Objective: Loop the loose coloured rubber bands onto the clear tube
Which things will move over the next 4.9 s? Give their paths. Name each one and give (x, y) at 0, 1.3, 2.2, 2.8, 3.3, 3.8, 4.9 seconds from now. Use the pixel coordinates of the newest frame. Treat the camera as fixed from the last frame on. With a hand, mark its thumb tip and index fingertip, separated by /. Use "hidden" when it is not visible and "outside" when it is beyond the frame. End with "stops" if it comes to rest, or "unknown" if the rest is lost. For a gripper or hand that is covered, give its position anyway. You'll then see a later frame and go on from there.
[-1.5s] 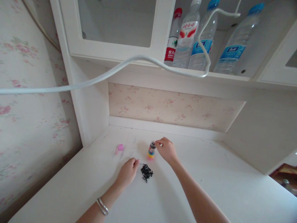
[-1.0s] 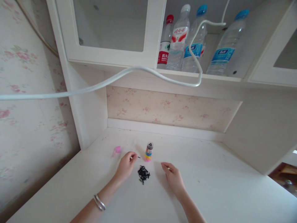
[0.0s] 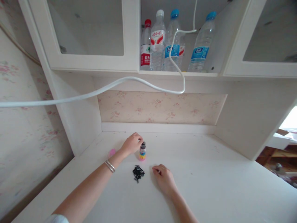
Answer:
small black rubber band: hidden hidden (145, 170) (142, 144) (140, 145) hidden hidden
small black rubber band: hidden hidden hidden hidden hidden (132, 168) (136, 151)
left hand: (140, 141)/(143, 142) (129, 161)/(136, 160) (132, 174)/(133, 176) (132, 171)/(133, 174) (131, 170)/(134, 171) (131, 169)/(133, 170) (134, 149)/(136, 152)
right hand: (156, 169)/(152, 171) (144, 173)/(141, 172) (147, 166)/(146, 170) (146, 141)/(144, 143) (140, 142)/(141, 147) (146, 142)/(143, 146) (147, 169)/(145, 172)

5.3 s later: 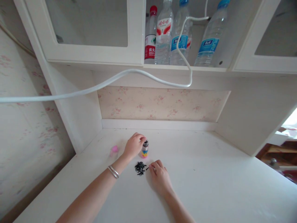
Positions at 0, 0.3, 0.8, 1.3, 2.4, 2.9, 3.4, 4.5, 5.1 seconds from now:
small black rubber band: (147, 168) (147, 169) (150, 163) (144, 139) (144, 141) hidden hidden hidden hidden
left hand: (145, 138)/(145, 139) (145, 139)/(146, 141) (136, 156)/(138, 154) (134, 169)/(136, 167) (135, 171)/(136, 170) (136, 175)/(137, 173) (136, 173)/(139, 173) (135, 168)/(136, 172) (134, 160)/(135, 163)
right hand: (152, 166)/(149, 169) (152, 166)/(150, 169) (155, 161)/(153, 164) (147, 136)/(146, 138) (145, 139)/(145, 136) (151, 156)/(150, 157) (147, 170)/(145, 169) (152, 165)/(149, 167) (152, 164)/(150, 166)

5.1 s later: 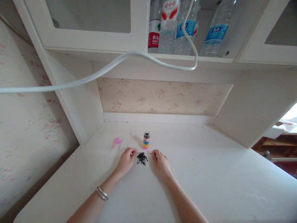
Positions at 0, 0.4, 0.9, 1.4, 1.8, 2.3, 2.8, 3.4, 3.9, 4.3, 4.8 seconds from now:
small black rubber band: (137, 152) (146, 132) (147, 133) hidden hidden hidden hidden hidden hidden hidden hidden
small black rubber band: (150, 154) (151, 155) (151, 154) (152, 152) (149, 134) (146, 133) (146, 133) hidden hidden hidden hidden
left hand: (137, 150)/(138, 153) (144, 130)/(146, 132) (145, 131)/(146, 132) (137, 153)/(137, 154) (137, 163)/(138, 162) (134, 156)/(136, 158) stops
right hand: (154, 154)/(152, 155) (154, 155)/(152, 156) (155, 156)/(152, 155) (156, 151)/(153, 153) (153, 134)/(151, 135) (150, 132)/(148, 133) (149, 133)/(148, 135) (152, 139)/(147, 135) stops

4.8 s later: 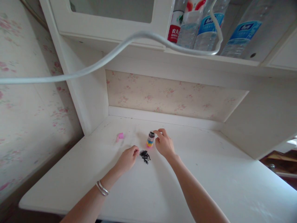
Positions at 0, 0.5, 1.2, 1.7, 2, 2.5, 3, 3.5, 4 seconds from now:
small black rubber band: (141, 151) (142, 150) (142, 151) (142, 151) (142, 151) (147, 141) (155, 131) stops
left hand: (138, 151)/(139, 154) (139, 152)/(141, 152) (140, 151)/(141, 152) (140, 151)/(141, 153) (140, 151)/(141, 152) (145, 140)/(146, 141) (153, 130)/(154, 131) stops
right hand: (160, 139)/(154, 132) (163, 156)/(159, 152) stops

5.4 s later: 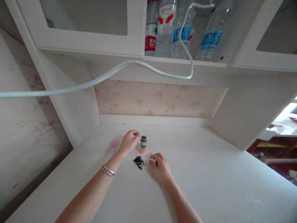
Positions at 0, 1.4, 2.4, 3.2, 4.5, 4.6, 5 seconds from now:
small black rubber band: hidden (146, 163) (143, 136) (143, 136) hidden hidden hidden
small black rubber band: hidden hidden (132, 159) (131, 157) (146, 137) (146, 136) hidden
left hand: (138, 135)/(140, 135) (134, 164)/(136, 163) (130, 157)/(131, 159) (130, 156)/(131, 159) (144, 134)/(145, 135) (144, 134)/(145, 135) (142, 133)/(144, 132)
right hand: (151, 161)/(149, 159) (149, 161)/(146, 162) (145, 133)/(143, 134) (147, 132)/(143, 134) (156, 155)/(153, 161) stops

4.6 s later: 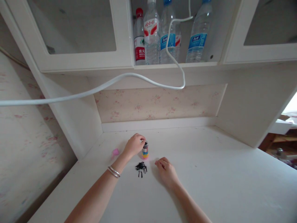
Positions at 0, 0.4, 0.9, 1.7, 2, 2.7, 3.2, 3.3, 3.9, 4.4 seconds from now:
small black rubber band: hidden hidden (147, 169) (153, 154) (145, 141) (143, 142) (143, 142) (143, 142) (143, 142) hidden
left hand: (143, 140)/(145, 141) (142, 139)/(144, 138) (139, 176)/(138, 172) (137, 176)/(138, 178) (135, 172)/(136, 174) stops
right hand: (158, 161)/(156, 168) (158, 161)/(156, 168) (147, 172)/(146, 170) (156, 151)/(155, 152) (147, 138)/(147, 140) (144, 141)/(144, 141) (145, 141)/(144, 139) (145, 142)/(144, 138) (143, 142)/(143, 139) (146, 140)/(146, 137)

